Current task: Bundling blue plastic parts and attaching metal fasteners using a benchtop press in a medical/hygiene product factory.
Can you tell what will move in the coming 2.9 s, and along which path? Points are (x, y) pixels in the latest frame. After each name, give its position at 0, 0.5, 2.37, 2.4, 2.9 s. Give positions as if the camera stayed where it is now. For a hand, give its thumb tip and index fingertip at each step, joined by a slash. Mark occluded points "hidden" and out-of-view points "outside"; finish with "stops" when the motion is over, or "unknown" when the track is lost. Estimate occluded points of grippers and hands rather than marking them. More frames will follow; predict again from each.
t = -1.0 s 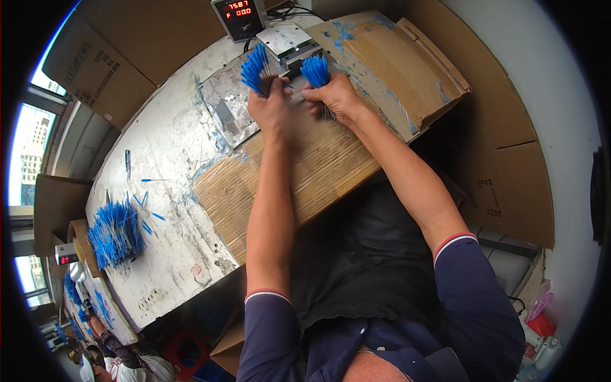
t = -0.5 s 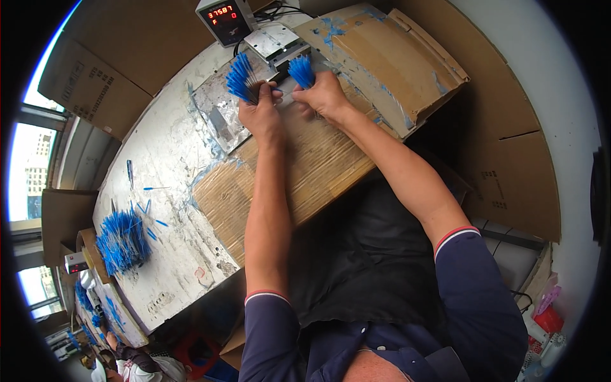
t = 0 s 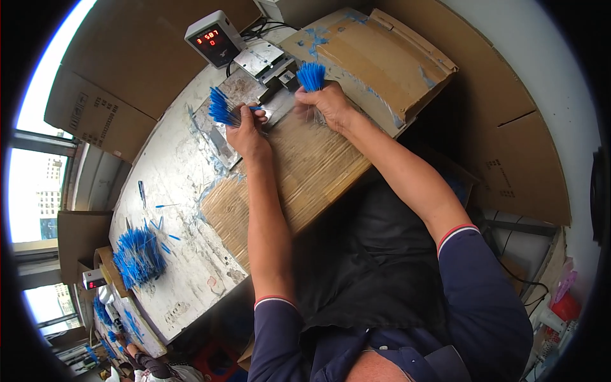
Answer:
fanned bundle of blue plastic parts with metal pins: (225, 108) (241, 95) (230, 100) (232, 100) (269, 87)
tight bundle of blue plastic parts with metal pins: (311, 81) (289, 92) (309, 76) (308, 76) (317, 74)
left hand: (243, 106)/(243, 104) (261, 102)/(262, 101) (243, 106)/(242, 104) (244, 106)/(242, 104) (267, 103)/(264, 102)
right hand: (296, 95)/(297, 95) (285, 115)/(288, 113) (302, 90)/(306, 92) (302, 90)/(306, 92) (301, 85)/(304, 85)

